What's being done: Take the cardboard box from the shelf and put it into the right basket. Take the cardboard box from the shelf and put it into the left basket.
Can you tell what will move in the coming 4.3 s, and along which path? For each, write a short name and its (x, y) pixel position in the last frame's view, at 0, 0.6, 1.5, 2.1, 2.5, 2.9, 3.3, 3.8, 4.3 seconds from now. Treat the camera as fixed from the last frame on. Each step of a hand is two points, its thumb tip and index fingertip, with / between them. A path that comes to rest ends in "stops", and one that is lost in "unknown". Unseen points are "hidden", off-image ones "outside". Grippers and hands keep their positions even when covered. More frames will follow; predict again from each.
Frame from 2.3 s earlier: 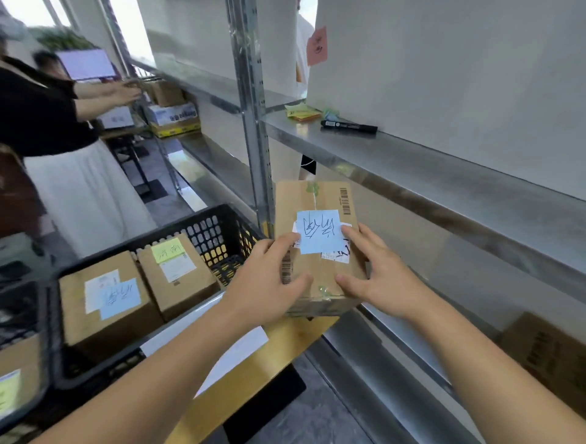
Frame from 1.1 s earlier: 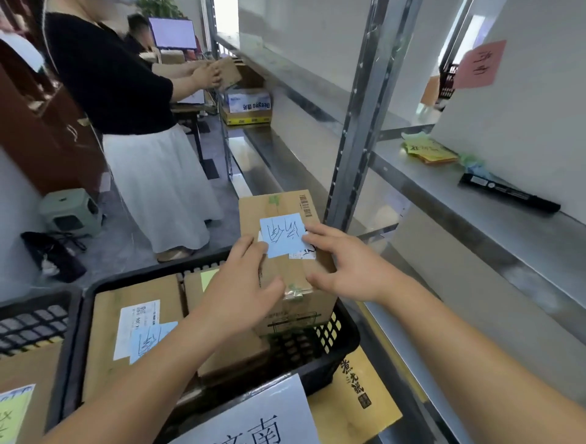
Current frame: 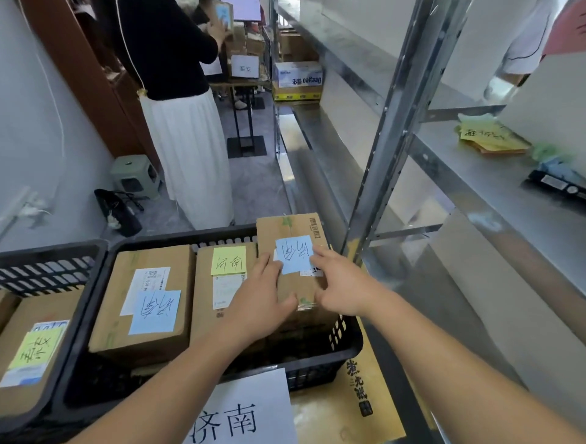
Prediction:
left hand: (296, 291)/(281, 259) (297, 296)/(285, 260) (318, 291)/(314, 254) outside/(477, 392) outside outside outside outside outside
right hand: (312, 294)/(303, 271) (310, 296)/(306, 273) (323, 292)/(334, 250) outside/(518, 407) outside outside outside outside outside

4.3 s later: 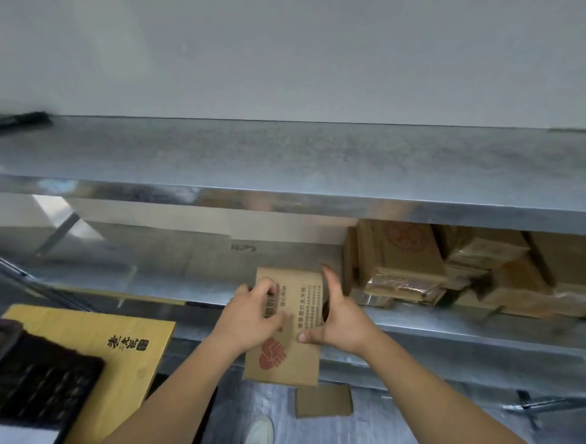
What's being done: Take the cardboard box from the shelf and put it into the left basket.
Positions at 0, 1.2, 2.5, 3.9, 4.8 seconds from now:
cardboard box with red heart logo and yellow note: (286, 325) (125, 396) outside hidden hidden
left hand: (289, 314)/(278, 290) outside/(72, 435) unknown
right hand: (297, 342)/(320, 264) (129, 434)/(125, 379) outside unknown

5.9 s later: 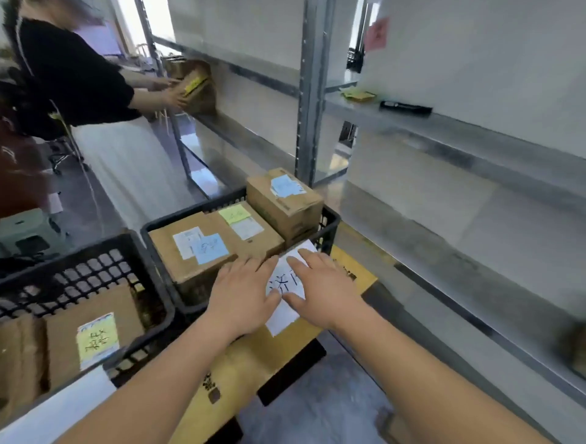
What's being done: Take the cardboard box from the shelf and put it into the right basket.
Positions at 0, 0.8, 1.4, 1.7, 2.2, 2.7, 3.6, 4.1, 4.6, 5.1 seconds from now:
cardboard box with round red logo, colored tape and yellow note: hidden outside outside outside outside outside (485, 334) (385, 294) (272, 264) (219, 232)
left hand: (280, 285)/(275, 253) (518, 326)/(523, 295) outside outside outside outside (470, 343)/(456, 310) (378, 327)/(363, 273) (273, 291)/(259, 257) (224, 257)/(207, 234)
right hand: (282, 288)/(290, 251) (535, 332)/(550, 306) outside outside outside outside (493, 349)/(480, 326) (393, 326)/(386, 280) (288, 284)/(278, 257) (237, 248)/(223, 233)

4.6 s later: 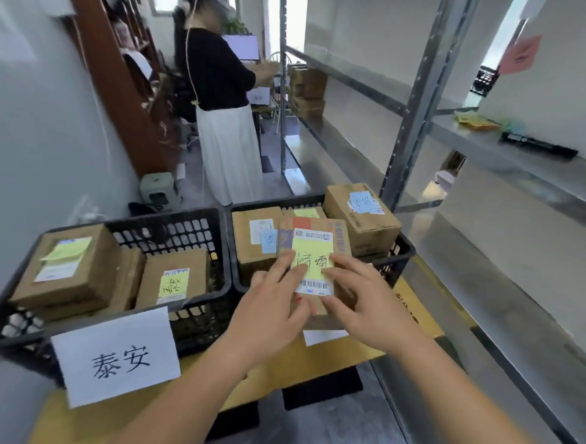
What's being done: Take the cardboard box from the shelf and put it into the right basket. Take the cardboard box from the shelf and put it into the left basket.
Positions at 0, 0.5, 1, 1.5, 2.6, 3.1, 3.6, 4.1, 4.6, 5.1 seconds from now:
cardboard box with round red logo, colored tape and yellow note: (313, 270) (274, 230) (276, 205) (252, 208) (253, 213) stops
left hand: (307, 296)/(305, 260) (274, 250)/(267, 226) (273, 212)/(270, 196) (250, 209)/(246, 201) (405, 257)/(404, 237) (544, 354)/(556, 328) outside outside outside outside
right hand: (324, 295)/(324, 266) (289, 246)/(281, 228) (287, 212)/(284, 199) (261, 214)/(259, 204) (420, 264)/(425, 241) (559, 369)/(583, 354) outside outside outside outside

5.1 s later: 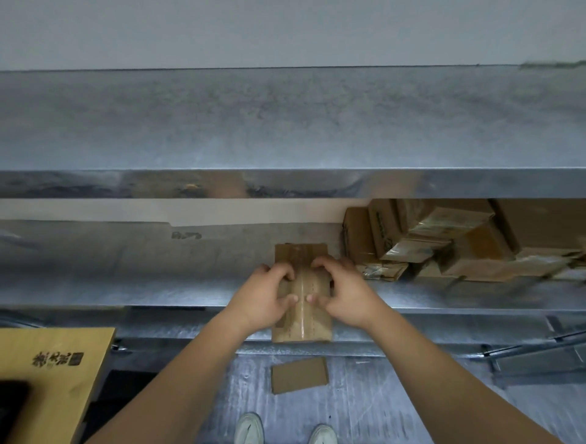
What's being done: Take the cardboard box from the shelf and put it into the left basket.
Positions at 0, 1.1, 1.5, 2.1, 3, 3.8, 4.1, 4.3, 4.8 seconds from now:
narrow taped cardboard box with blue note: (302, 292) outside outside hidden hidden hidden hidden hidden hidden
left hand: (297, 297)/(294, 272) outside outside unknown
right hand: (307, 298)/(311, 260) outside/(84, 414) outside unknown

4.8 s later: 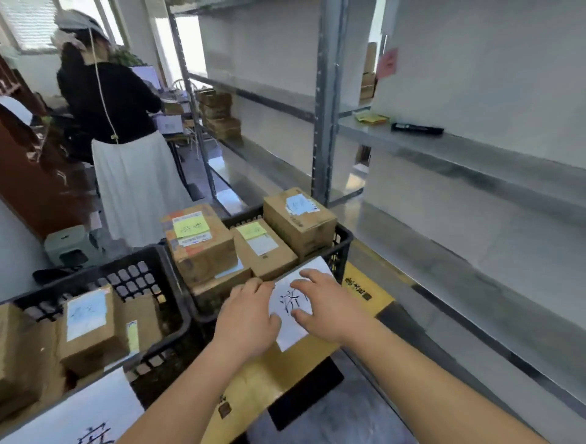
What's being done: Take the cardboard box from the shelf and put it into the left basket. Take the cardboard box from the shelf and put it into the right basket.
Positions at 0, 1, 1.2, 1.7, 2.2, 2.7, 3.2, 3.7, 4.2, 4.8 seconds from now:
small printed cardboard box with blue note: outside outside outside outside outside outside outside (465, 327) (377, 298) (303, 264)
left hand: (276, 308)/(272, 280) outside outside outside outside outside (572, 349)/(561, 342) (450, 354)/(454, 314) (376, 318)/(365, 297) (312, 282)/(294, 255)
right hand: (291, 307)/(291, 277) outside outside outside outside outside outside (473, 323)/(475, 311) (385, 318)/(394, 294) (313, 285)/(314, 257)

